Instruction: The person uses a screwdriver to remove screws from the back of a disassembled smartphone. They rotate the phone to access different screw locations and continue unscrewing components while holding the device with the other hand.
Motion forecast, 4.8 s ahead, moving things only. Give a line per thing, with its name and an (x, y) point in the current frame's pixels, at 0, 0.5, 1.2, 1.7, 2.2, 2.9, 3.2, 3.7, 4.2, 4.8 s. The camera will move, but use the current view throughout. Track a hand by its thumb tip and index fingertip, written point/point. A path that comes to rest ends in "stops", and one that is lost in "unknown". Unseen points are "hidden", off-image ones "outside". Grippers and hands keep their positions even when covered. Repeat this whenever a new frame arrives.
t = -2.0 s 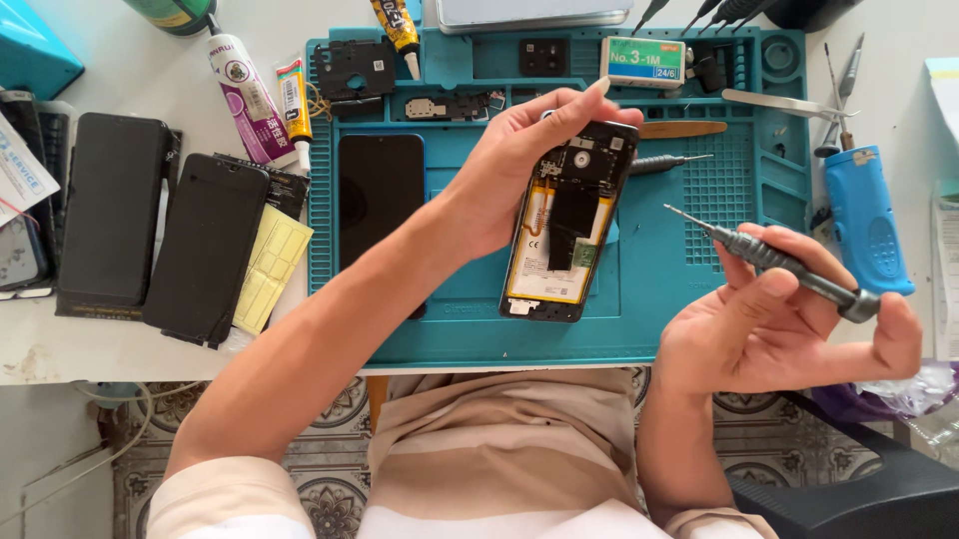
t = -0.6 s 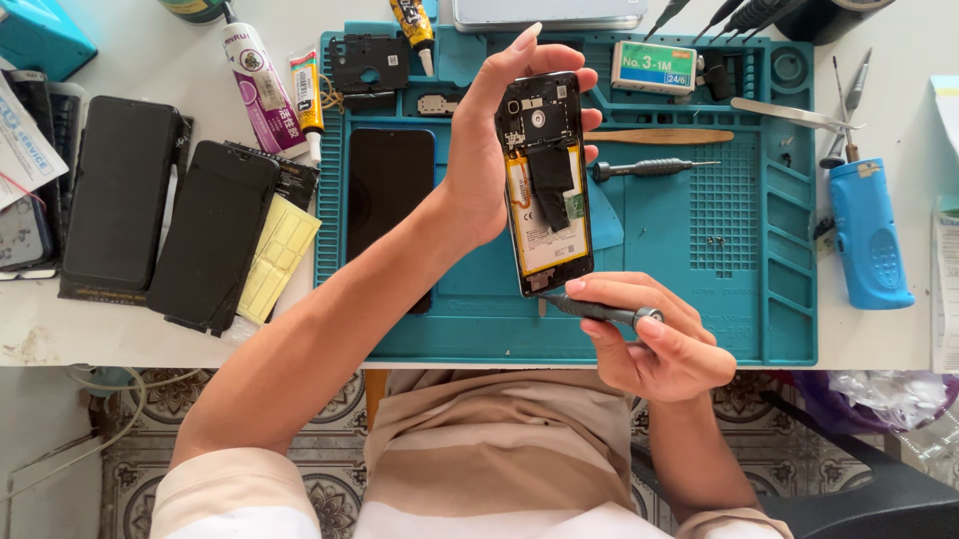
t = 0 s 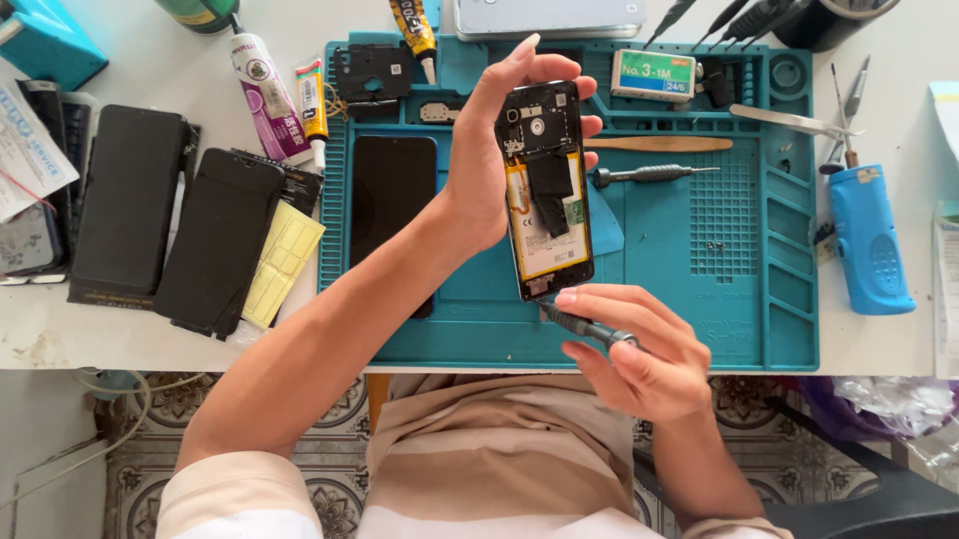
gray precision screwdriver: (587, 326) (572, 328) (584, 319) (585, 328) (567, 339) (571, 326) (566, 334) (574, 321) stops
left hand: (520, 54)/(573, 73) (507, 58)/(560, 76) (541, 60)/(579, 74) (539, 58)/(577, 74) (540, 58)/(579, 81) (546, 52)/(583, 83) (544, 55)/(581, 82) (546, 52)/(577, 83) (548, 54)/(578, 87) (548, 63)/(576, 87)
right hand: (560, 342)/(601, 332) (560, 345)/(610, 352) (570, 315)/(600, 344) (571, 322)/(616, 341) (552, 328)/(587, 357) (549, 320)/(604, 340) (553, 318)/(579, 356) (553, 312)/(604, 321) (567, 324)/(609, 348) (560, 329)/(606, 349)

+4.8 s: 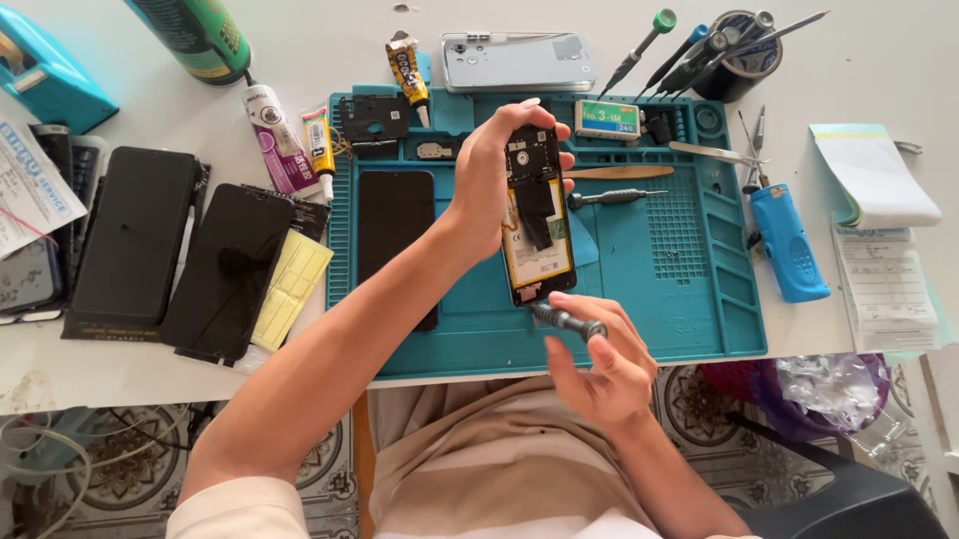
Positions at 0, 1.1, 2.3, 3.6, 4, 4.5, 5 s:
opened smartphone with exposed battery: (536, 214) (538, 213) (536, 214) (534, 217) (534, 218) (541, 244) (537, 266)
gray precision screwdriver: (565, 319) (558, 320) (564, 322) (709, 249) (671, 248) (731, 251) (726, 263)
left hand: (527, 108)/(548, 128) (528, 106)/(548, 128) (530, 105)/(547, 127) (529, 107)/(544, 127) (527, 106)/(544, 126) (564, 124)/(621, 157) (578, 147)/(636, 233)
right hand: (551, 335)/(601, 334) (540, 336)/(581, 327) (543, 321)/(589, 332) (679, 249)/(752, 231) (652, 252)/(714, 232) (724, 247)/(804, 255) (726, 262)/(782, 275)

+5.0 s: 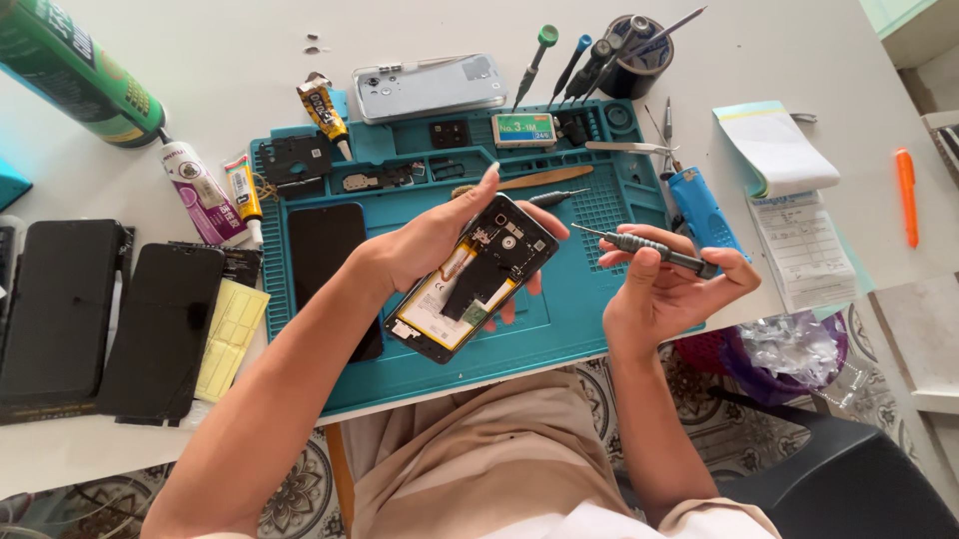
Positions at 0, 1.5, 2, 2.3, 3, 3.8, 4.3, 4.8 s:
opened smartphone with exposed battery: (472, 279) (475, 286) (482, 248) (495, 253) (498, 261) (500, 261) (496, 265) (468, 265)
gray precision screwdriver: (647, 249) (610, 247) (596, 258) (594, 255) (590, 253) (591, 251) (576, 256) (547, 259)
left hand: (488, 161)/(562, 233) (506, 180)/(561, 250) (469, 145)/(543, 183) (507, 227)/(554, 193) (520, 277)/(566, 204) (523, 276)/(569, 202) (505, 283)/(551, 175) (488, 273)/(529, 196)
right hand: (645, 248)/(699, 252) (607, 241)/(643, 240) (593, 260)/(633, 252) (595, 266)/(633, 253) (595, 265)/(628, 246) (595, 259)/(633, 248) (564, 257)/(596, 253) (539, 255)/(555, 242)

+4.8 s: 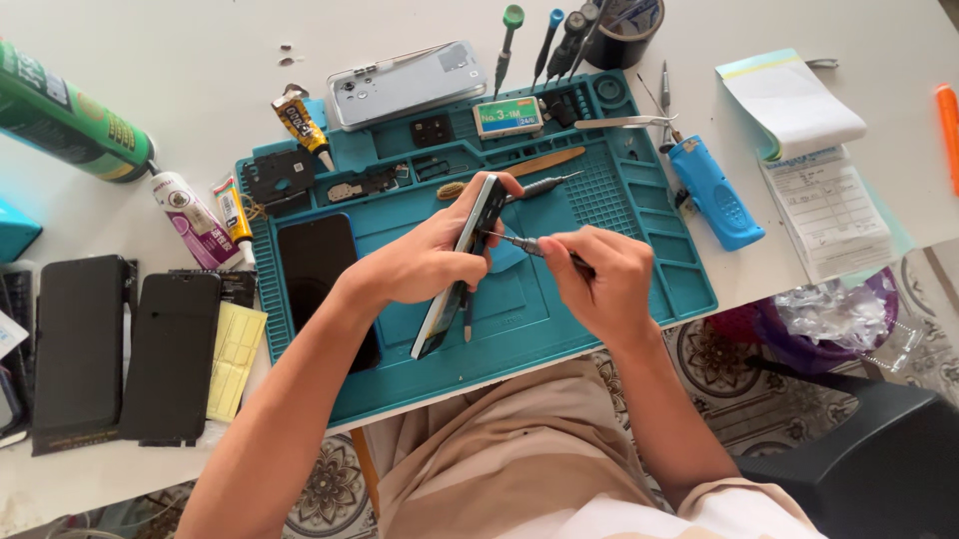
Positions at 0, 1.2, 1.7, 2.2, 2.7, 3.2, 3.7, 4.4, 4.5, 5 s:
opened smartphone with exposed battery: (460, 265) (463, 265) (466, 263) (465, 263) (465, 260) (462, 257) (463, 245) stops
gray precision screwdriver: (542, 250) (541, 251) (542, 251) (545, 251) (549, 248) (559, 250) (639, 274) (661, 225) (657, 224) (652, 224)
left hand: (480, 272)/(518, 187) (485, 267)/(513, 186) (486, 267)/(514, 186) (486, 267)/(514, 186) (486, 263)/(515, 186) (482, 259)/(517, 181) (479, 241)/(507, 167) stops
right hand: (534, 247)/(549, 232) (529, 253)/(540, 241) (525, 254)/(538, 245) (537, 262)/(562, 252) (539, 256)/(549, 240) (553, 250)/(572, 245) (627, 260)/(639, 268) (678, 199)/(675, 218) (674, 199)/(673, 217) (667, 200)/(668, 215)

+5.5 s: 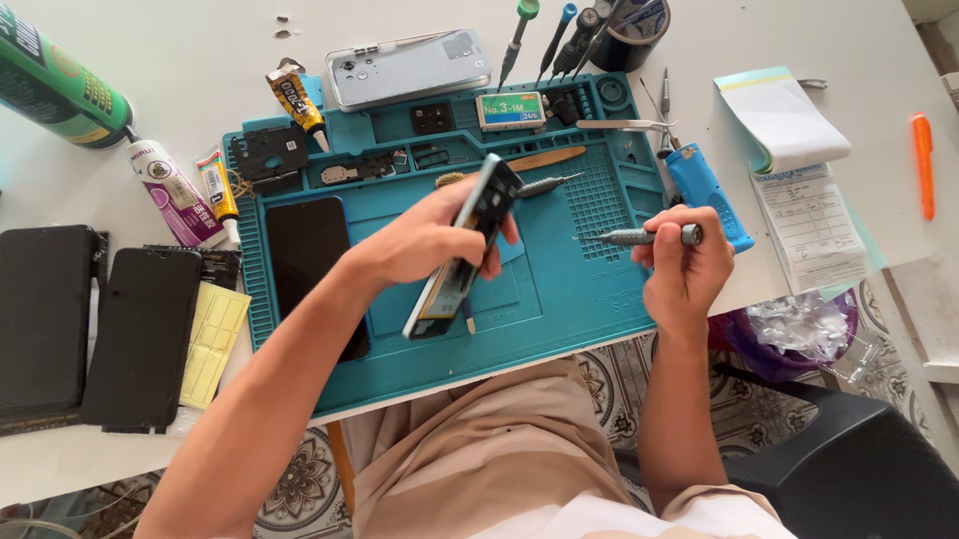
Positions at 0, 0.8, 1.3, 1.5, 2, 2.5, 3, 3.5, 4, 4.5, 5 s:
opened smartphone with exposed battery: (463, 249) (471, 276) stops
gray precision screwdriver: (640, 237) (624, 248) (624, 248) (626, 247) (624, 246) stops
left hand: (480, 252)/(523, 189) (486, 284)/(547, 252) (479, 291)/(555, 256) (484, 290)/(552, 256) (480, 288)/(557, 240) (483, 287)/(553, 255) (478, 284)/(549, 257) (477, 283)/(550, 250) stops
right hand: (667, 221)/(660, 226) (657, 243)/(646, 237) (659, 244)/(646, 236) (661, 243)/(647, 236) (656, 238)/(645, 234) (653, 243)/(642, 237) (650, 244)/(639, 238) stops

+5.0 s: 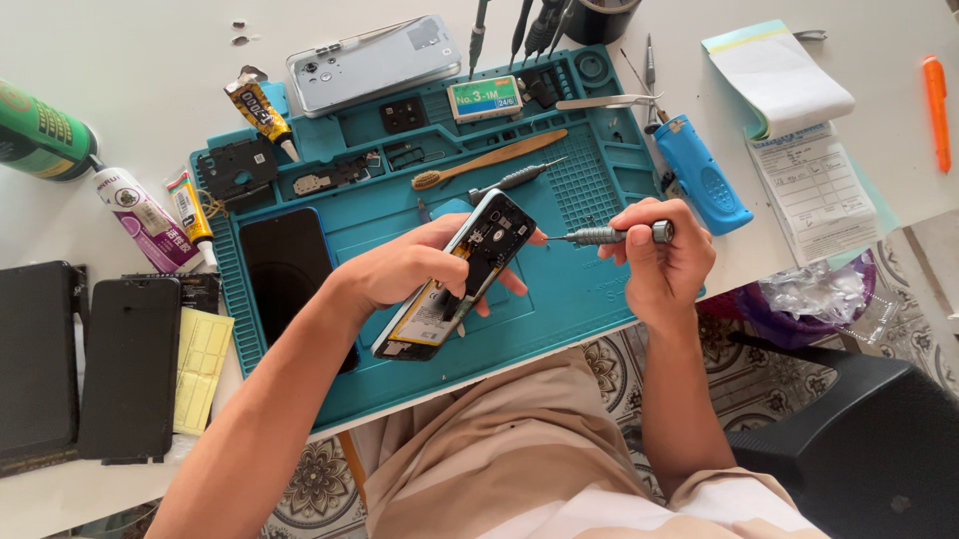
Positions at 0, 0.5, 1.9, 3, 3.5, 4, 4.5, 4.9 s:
opened smartphone with exposed battery: (456, 275) (456, 275) (455, 274) (447, 256) (448, 257) stops
left hand: (466, 281)/(536, 240) (466, 282)/(533, 241) (468, 279)/(530, 240) (451, 167)/(529, 193) (457, 170)/(531, 196) (460, 203)/(524, 232) (471, 210)/(527, 239) (474, 209)/(527, 235)
right hand: (635, 228)/(626, 221) (629, 229)/(620, 224) (625, 228)/(617, 223) (637, 231)/(624, 223) (642, 232)/(627, 224) (667, 228)/(644, 219) stops

